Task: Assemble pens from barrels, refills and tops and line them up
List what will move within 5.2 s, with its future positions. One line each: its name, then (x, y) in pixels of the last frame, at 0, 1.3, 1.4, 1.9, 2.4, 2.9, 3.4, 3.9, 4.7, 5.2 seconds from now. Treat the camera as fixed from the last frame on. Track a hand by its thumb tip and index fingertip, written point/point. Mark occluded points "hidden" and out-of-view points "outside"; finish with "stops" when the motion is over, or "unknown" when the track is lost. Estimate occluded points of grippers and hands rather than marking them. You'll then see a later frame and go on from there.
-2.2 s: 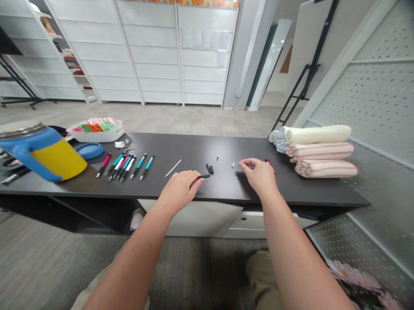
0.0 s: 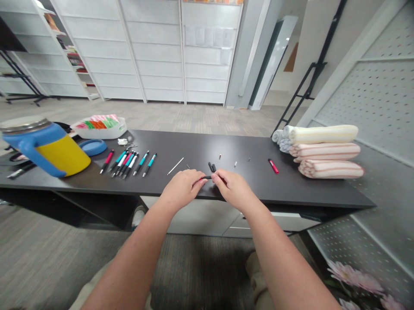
red pen with black grip: (204, 177) (206, 178) (206, 178) (207, 177) (188, 165) (170, 160) (177, 162) (177, 162) (186, 162) (188, 162)
small silver pen top: (220, 157) (220, 157) (220, 157) (220, 157) (220, 157) (220, 157) (220, 157) (214, 154) (203, 169) (203, 170)
left hand: (206, 181)/(205, 181) (206, 181)/(205, 180) (206, 181)/(206, 179) (205, 180)/(206, 176) (190, 162)/(190, 158) (167, 153)/(158, 144) (174, 155)/(168, 149) (174, 156)/(170, 151) (183, 157)/(175, 156) (185, 158)/(178, 157)
right hand: (213, 176)/(216, 186) (213, 175)/(220, 188) (213, 174)/(221, 187) (214, 172)/(221, 185) (216, 171)/(214, 176) (210, 176)/(212, 185) (222, 160)/(222, 158) (216, 156)/(215, 156) (204, 173)/(204, 171) (206, 171)/(205, 173)

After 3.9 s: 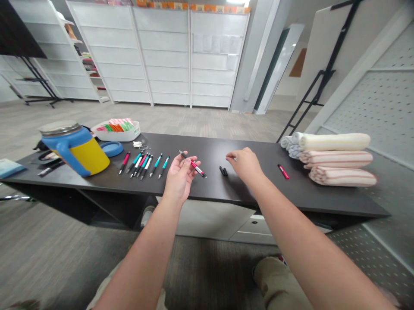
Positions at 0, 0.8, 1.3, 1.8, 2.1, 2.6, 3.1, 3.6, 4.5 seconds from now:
red pen with black grip: (193, 164) (223, 164) (227, 165) (220, 166) stops
small silver pen top: (227, 158) (218, 172) (219, 173) (219, 174) (219, 174) hidden hidden hidden hidden
left hand: (192, 159)/(187, 154) (200, 160)/(192, 159) stops
right hand: (228, 160)/(227, 160) (219, 176)/(218, 174) (221, 174)/(218, 176) (221, 175)/(218, 180) (221, 176)/(219, 181) (221, 176)/(219, 180) (221, 176)/(220, 181) (221, 175)/(219, 181) (219, 179)/(213, 185)

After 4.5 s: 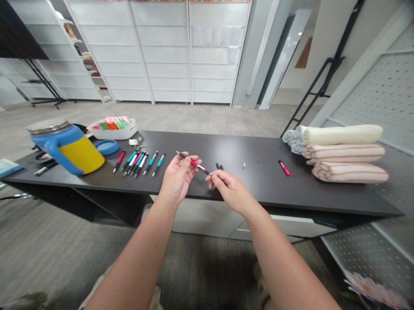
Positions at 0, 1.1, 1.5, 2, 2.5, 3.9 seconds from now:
red pen with black grip: (194, 163) (168, 159) (173, 161) (164, 164) stops
red pen barrel: (285, 168) (285, 168) (285, 165) (285, 158) (207, 179) (208, 176)
white pen refill: hidden (184, 166) (184, 166) (184, 166) (184, 166) (221, 174)
left hand: (192, 158)/(187, 156) (170, 165)/(177, 162) (169, 169)/(176, 168) (161, 170)/(169, 168) (203, 179)/(205, 170) (215, 177)/(212, 183)
right hand: (212, 177)/(207, 183) (211, 181)/(207, 187) (276, 164)/(278, 163) (285, 165)/(289, 168) (212, 182)/(210, 181) (220, 177)/(214, 176)

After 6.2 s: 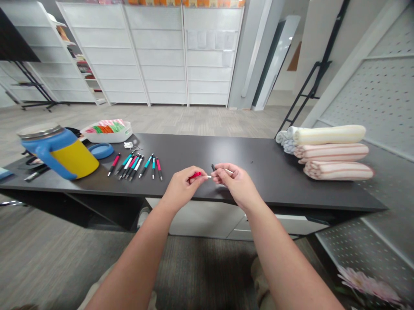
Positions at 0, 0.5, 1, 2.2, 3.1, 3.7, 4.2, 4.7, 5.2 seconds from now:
red pen barrel: (195, 176) (186, 169) (191, 171) (201, 170) (187, 166) (192, 165) (202, 169) (201, 173) (203, 174)
white pen refill: (224, 171) (222, 170) (224, 171) (208, 163) (195, 162) (200, 162) (209, 165) (209, 169) (211, 171)
small white pen plunger: (209, 177) (203, 169) (207, 173) hidden hidden hidden hidden hidden hidden
left hand: (206, 178)/(205, 179) (201, 170)/(198, 172) (205, 174)/(202, 175) (203, 173)/(206, 176) (193, 169)/(190, 171) (199, 168)/(194, 170) (210, 171)/(208, 175) (207, 173)/(205, 177) (208, 174)/(206, 181)
right hand: (218, 171)/(217, 169) (229, 163)/(214, 169) (229, 163)/(213, 171) (205, 176)/(207, 166) (220, 169)/(218, 172) (218, 170)/(216, 174) (216, 172)/(214, 172) (223, 167)/(220, 169) (222, 168)/(220, 168)

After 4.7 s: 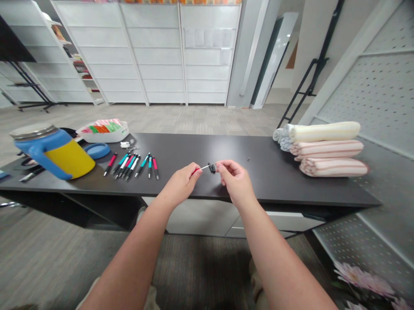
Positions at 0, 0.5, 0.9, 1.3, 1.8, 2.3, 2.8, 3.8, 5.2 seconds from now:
white pen refill: (204, 168) (206, 170) (206, 169) (206, 169) (206, 171) (200, 163) (198, 161) (200, 163) (203, 171)
black rubber grip sleeve: (213, 169) (213, 169) (213, 169) (213, 169) (213, 169) (213, 169) (215, 170) (219, 173) (230, 173)
left hand: (202, 171)/(201, 176) (203, 173)/(201, 180) (202, 172)/(201, 180) (203, 173)/(202, 180) (204, 174)/(203, 181) (198, 169)/(199, 175) (195, 165)/(196, 172) (202, 172)/(203, 171) (197, 172)/(195, 177)
right hand: (217, 165)/(215, 167) (216, 166)/(215, 166) (216, 166)/(215, 167) (213, 168)/(213, 168) (214, 168)/(213, 169) (217, 167)/(217, 164) (209, 170)/(209, 167) (212, 172)/(211, 176) (219, 173)/(218, 172)

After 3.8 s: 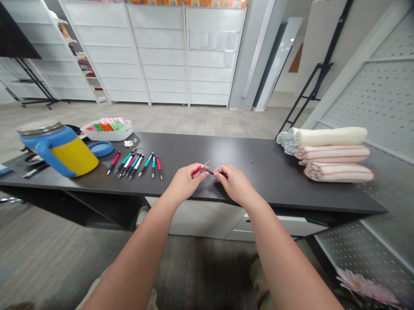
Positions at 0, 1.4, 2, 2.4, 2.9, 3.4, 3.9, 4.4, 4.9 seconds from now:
red pen barrel: (197, 171) (199, 173) (202, 175) (205, 176) stops
white pen refill: (205, 164) (207, 172) (207, 175) hidden hidden hidden hidden hidden hidden
black pen front section: (210, 172) (218, 172) (216, 174) (214, 177) stops
black rubber grip sleeve: (224, 175) (236, 175) (234, 176) (233, 178) (230, 180) (228, 181) stops
left hand: (207, 173)/(207, 172) (201, 173)/(198, 178) (205, 177)/(203, 179) (207, 180)/(208, 179) (207, 181)/(209, 178) (207, 181)/(210, 179) (207, 180)/(210, 178) (208, 181)/(208, 180) (208, 180)/(211, 176)
right hand: (216, 174)/(215, 177) (224, 174)/(223, 173) (221, 176)/(220, 175) (219, 178)/(217, 178) (216, 179)/(217, 181) (216, 180)/(216, 181) stops

